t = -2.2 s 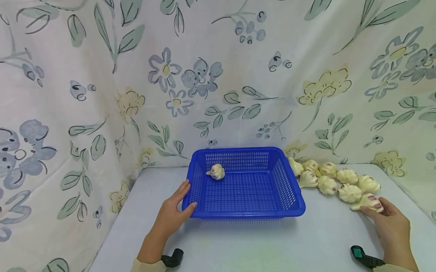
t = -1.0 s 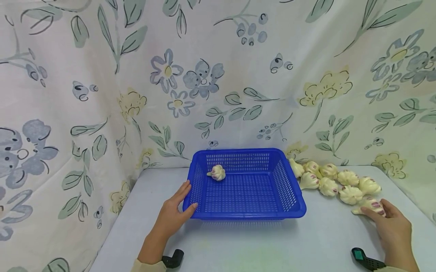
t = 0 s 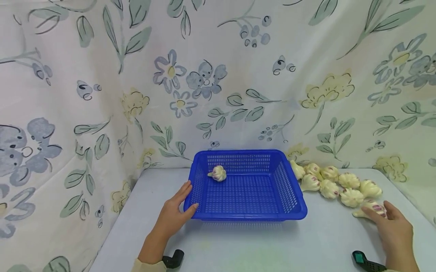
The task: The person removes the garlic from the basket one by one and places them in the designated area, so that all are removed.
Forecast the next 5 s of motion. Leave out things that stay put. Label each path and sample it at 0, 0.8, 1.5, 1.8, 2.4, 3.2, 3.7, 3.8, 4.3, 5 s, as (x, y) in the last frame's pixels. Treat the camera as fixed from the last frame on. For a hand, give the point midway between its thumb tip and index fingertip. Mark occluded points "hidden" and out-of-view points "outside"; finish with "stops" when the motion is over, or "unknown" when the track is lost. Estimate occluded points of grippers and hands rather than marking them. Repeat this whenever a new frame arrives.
round white garlic bulb: (219, 174) (219, 174) (219, 174) (218, 174) (216, 179) (217, 181) stops

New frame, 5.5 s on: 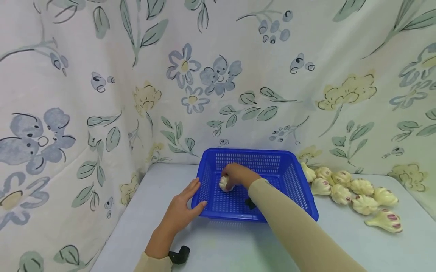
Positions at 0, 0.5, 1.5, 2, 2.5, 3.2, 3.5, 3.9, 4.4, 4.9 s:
round white garlic bulb: (225, 183) (226, 183) (225, 183) (226, 171) (252, 157) (321, 166) (332, 182) (332, 204) (326, 205) (327, 202)
right hand: (223, 186) (223, 185) (222, 185) (224, 172) (249, 157) (322, 165) (334, 180) (330, 203) (325, 203) (327, 200)

